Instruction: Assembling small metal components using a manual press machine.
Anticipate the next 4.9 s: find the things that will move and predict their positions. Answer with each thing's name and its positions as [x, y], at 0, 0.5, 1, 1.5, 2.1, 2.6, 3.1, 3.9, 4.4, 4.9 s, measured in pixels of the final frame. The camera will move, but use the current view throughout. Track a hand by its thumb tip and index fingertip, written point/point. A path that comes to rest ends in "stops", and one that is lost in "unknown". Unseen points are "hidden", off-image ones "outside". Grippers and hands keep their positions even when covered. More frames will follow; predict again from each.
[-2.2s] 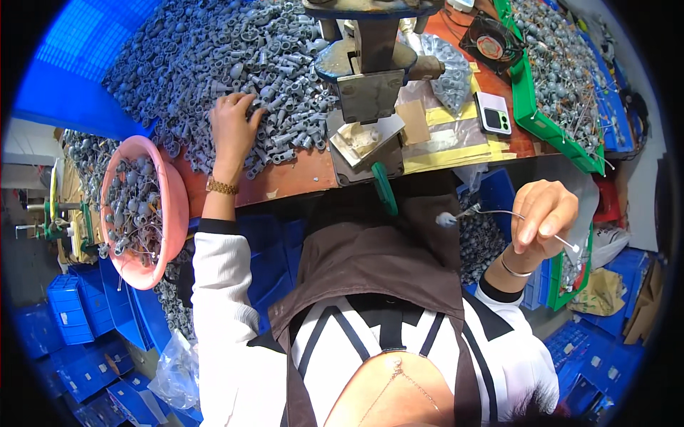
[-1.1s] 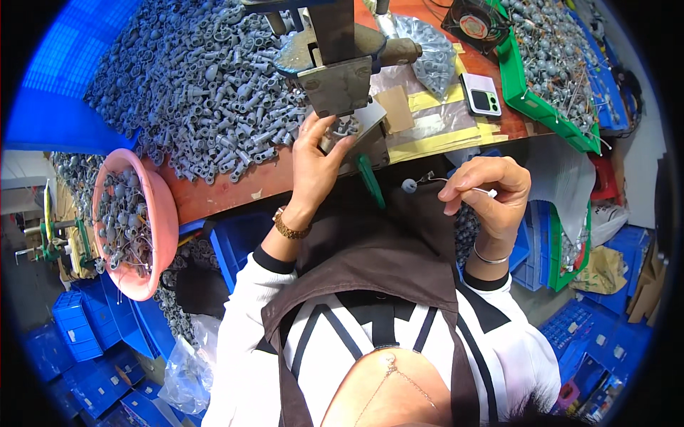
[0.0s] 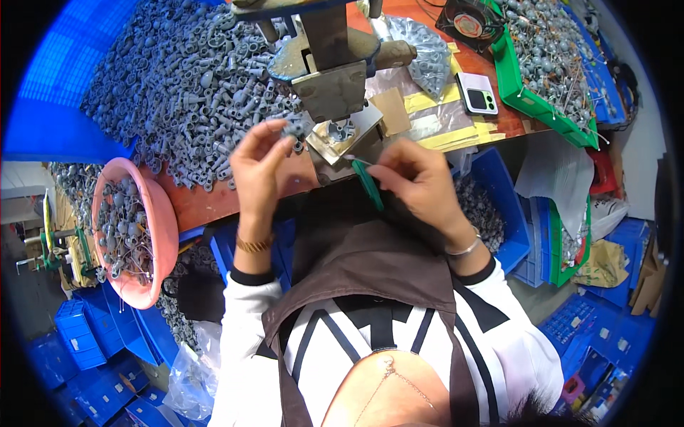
press lever with red knob: [377, 23] [377, 23] [377, 23] [377, 23] [378, 16] [447, 143] [419, 163] [376, 23] stops
wire with grey ball end: [372, 167] [344, 172] [305, 151] [333, 146] [341, 146] [334, 146] [322, 147] [114, 192] hidden hidden
grey housing half: [341, 131] [341, 131] [341, 131] [341, 131] [341, 131] [341, 131] [337, 134] [111, 187] hidden hidden
grey housing cover: [293, 128] [328, 164] [351, 149] [332, 137] [340, 127] [332, 134] [330, 133] [112, 187] hidden hidden
wire with grey ball end: hidden hidden hidden hidden hidden hidden hidden [585, 31] [512, 139] [488, 208]
left hand: [290, 136]/[284, 121] [326, 172]/[320, 151] [247, 158]/[244, 144] [331, 151]/[322, 140] [333, 146]/[334, 133] [326, 147]/[328, 134] [319, 159]/[314, 154] [123, 182]/[106, 186] [209, 81]/[205, 74] [205, 94]/[205, 83]
right hand: [379, 170]/[387, 171] [348, 173]/[362, 177] [364, 159]/[360, 142] [347, 150]/[349, 140] [388, 9]/[383, 7] [376, 114]/[396, 87] [444, 90]/[456, 70] unknown

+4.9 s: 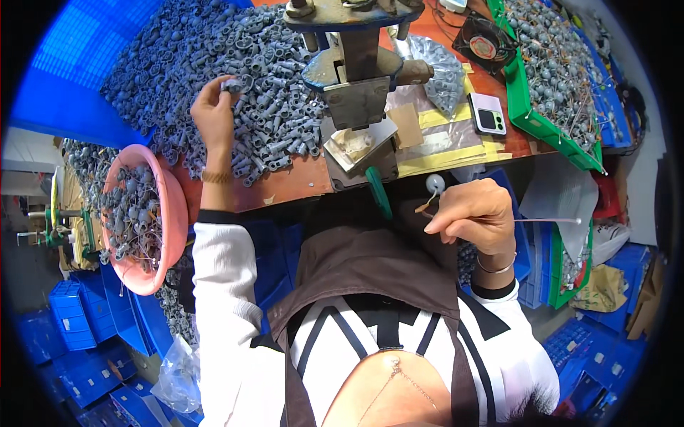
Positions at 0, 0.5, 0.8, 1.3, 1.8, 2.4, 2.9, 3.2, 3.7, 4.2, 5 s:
press lever with red knob: [401, 43] [401, 43] [401, 43] [401, 43] [401, 43] [401, 43] [401, 43] [401, 43] [401, 43] [401, 43] [396, 19]
wire with grey ball end: [492, 219] [497, 210] [494, 199] [478, 196] [437, 188] [364, 171] [360, 175] [361, 179] [343, 156] [354, 154] [352, 151]
grey housing half: [232, 85] [314, 140] [343, 136] [362, 137] stops
grey housing cover: hidden hidden hidden hidden [287, 86] [310, 137] [337, 157] [350, 173] [376, 155] [351, 144] [353, 134]
left hand: [230, 91]/[231, 81] [314, 140]/[316, 121] [336, 133]/[338, 127] [361, 147]/[352, 134] [290, 98]/[292, 82] [308, 142]/[304, 122] [338, 165]/[335, 144] [347, 179]/[346, 157] [285, 162]/[292, 147] [348, 159]/[344, 147] [346, 150]/[349, 139]
right hand: [443, 234]/[438, 228] [458, 227]/[440, 229] [450, 216]/[440, 218] [470, 208]/[446, 210] [446, 201]/[423, 207] [379, 182]/[387, 191] [368, 182]/[376, 191] [370, 182]/[372, 190] [385, 156]/[381, 153] [368, 153]/[368, 151] outside

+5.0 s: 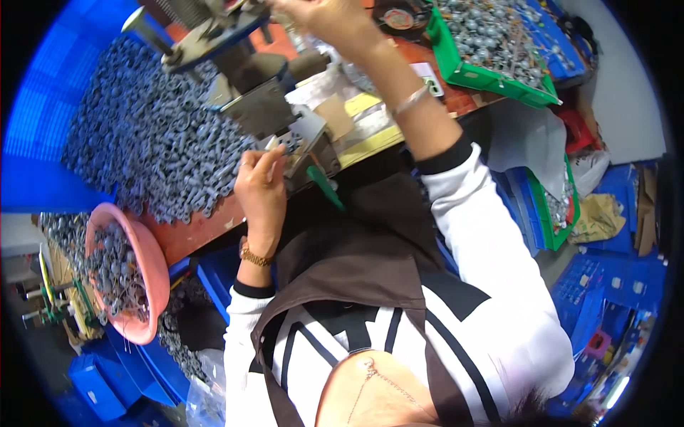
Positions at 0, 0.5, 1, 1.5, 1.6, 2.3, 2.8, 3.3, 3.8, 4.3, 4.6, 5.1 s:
press lever with red knob: [291, 21] [302, 42] stops
wire with grey ball end: [291, 158] [279, 168] [110, 232] hidden hidden hidden hidden hidden hidden hidden hidden hidden
grey housing half: [291, 141] [288, 150] [125, 222] hidden hidden hidden hidden hidden hidden hidden hidden hidden
grey housing cover: [287, 142] [283, 152] [125, 223] hidden hidden hidden hidden hidden hidden hidden hidden hidden
wire with grey ball end: hidden hidden [459, 18] [505, 28] [496, 63] [381, 150] [373, 156] [352, 175] [320, 174] [312, 169] [305, 171] [324, 183]
grey housing cover: hidden hidden hidden hidden hidden hidden hidden [212, 132] [215, 147] [248, 157] [276, 155] [306, 168]
left hand: [284, 159]/[284, 148] [289, 183]/[287, 195] [77, 275]/[73, 260] [177, 151]/[163, 143] [189, 129]/[176, 126] [296, 158]/[295, 145] [293, 157]/[287, 141] [211, 139]/[206, 132] [221, 146]/[217, 135] [249, 158]/[242, 148] [275, 172]/[266, 162] [307, 193]/[308, 178]
right hand: outside [430, 13]/[429, 6] [461, 11]/[462, 11] [515, 4]/outside [499, 34]/[483, 22] [421, 170]/[400, 169] [392, 175]/[384, 183] [362, 184]/[355, 190] [330, 179]/[325, 182] [319, 170]/[319, 170] [316, 172]/[320, 170] [316, 174]/[316, 179]

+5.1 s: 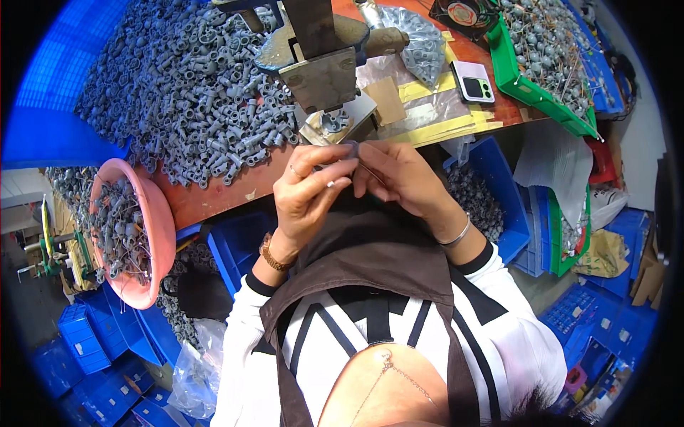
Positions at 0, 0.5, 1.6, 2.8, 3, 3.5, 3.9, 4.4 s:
press lever with red knob: [370, 13] [370, 13] [421, 185] [347, 10] stops
wire with grey ball end: [366, 171] [335, 159] [330, 142] hidden hidden hidden hidden hidden
grey housing cover: [349, 151] [342, 155] [328, 125] hidden hidden hidden hidden hidden
wire with grey ball end: hidden hidden hidden [570, 12] [514, 85] [511, 154] [453, 174] [444, 162]
grey housing half: hidden hidden hidden hidden [233, 88] [290, 111] [330, 123] [329, 135]
left hand: [346, 179]/[351, 162] [332, 164]/[321, 143] [321, 137]/[318, 125] [205, 119]/[201, 108] [237, 97]/[232, 90] [299, 115]/[284, 102] [345, 136]/[328, 104] [128, 294]/[134, 300]
right hand: [359, 159]/[357, 164] [352, 145]/[349, 138] [385, 174]/[416, 154] [596, 36]/[593, 32] [574, 99]/[558, 82] [489, 153]/[479, 150] [482, 163]/[465, 166] [466, 118]/[463, 144]

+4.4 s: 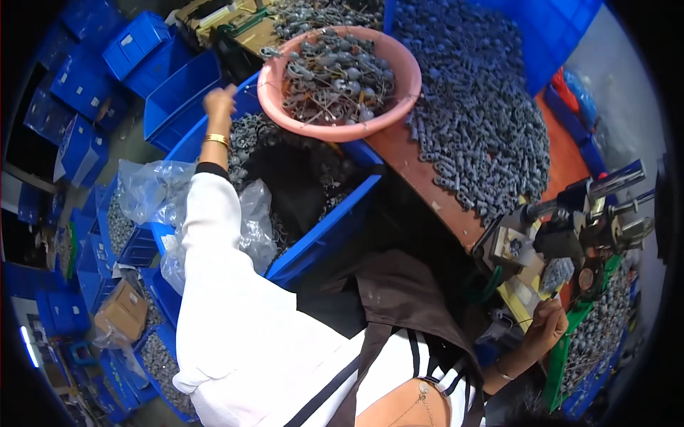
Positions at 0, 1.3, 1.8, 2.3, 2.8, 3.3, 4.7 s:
wire with grey ball end: [529, 318] [518, 313] [510, 306] [503, 314] [499, 307] [523, 318] [503, 272]
assembled grey housing with wire: hidden hidden [280, 104] [268, 94] [275, 53] [335, 70] hidden
left hand: [240, 86]/[236, 95] [281, 100]/[279, 94] [281, 101]/[283, 99] [260, 84]/[264, 88] [279, 40]/[272, 34] [338, 93]/[336, 64] [501, 205]/[501, 196]
right hand: [560, 311]/[543, 320] [557, 301]/[539, 308] [553, 287]/[536, 300] [547, 295]/[529, 306] [534, 300]/[518, 308] [530, 310]/[516, 321] [504, 283]/[505, 283]

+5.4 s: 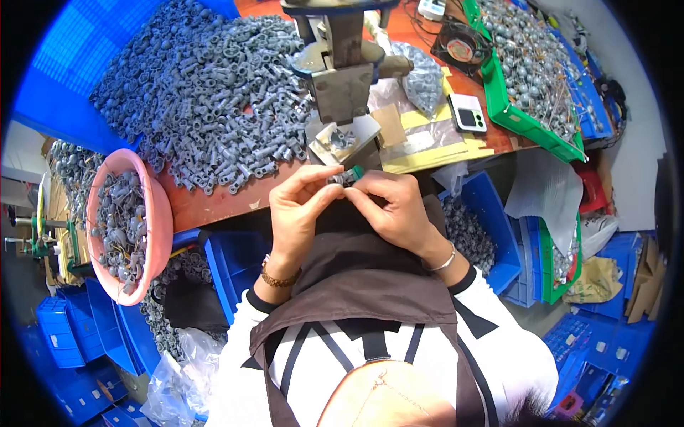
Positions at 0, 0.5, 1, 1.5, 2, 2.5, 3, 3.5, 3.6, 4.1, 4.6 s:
press lever with red knob: [377, 32] [377, 32] [377, 32] [377, 32] [377, 32] [377, 32] outside [368, 64] [327, 26] stops
wire with grey ball end: [348, 187] [366, 200] [339, 177] [340, 155] [340, 155] [343, 155] [341, 156] [323, 156] [324, 161] hidden hidden
grey housing cover: [342, 178] [365, 187] [353, 168] [336, 145] [340, 140] [340, 140] [336, 138] [329, 141] [329, 147] hidden hidden
wire with grey ball end: hidden hidden hidden hidden hidden hidden hidden hidden hidden [570, 107] [569, 41]
left hand: [332, 183]/[332, 165] [361, 212]/[366, 197] [333, 185]/[321, 161] [336, 158]/[329, 143] [335, 155]/[336, 140] [335, 152]/[336, 143] [326, 153]/[329, 141] [324, 156]/[312, 153] [334, 171]/[329, 179] [107, 237]/[89, 233] [134, 194]/[129, 178]
right hand: [355, 191]/[359, 194] [371, 183]/[363, 196] [354, 171]/[357, 166] [348, 154]/[357, 155] [349, 157]/[358, 161] [381, 129]/[387, 132] outside [453, 79]/[461, 58] [459, 42]/[452, 36] [581, 105]/[580, 107] [579, 29]/[573, 28]

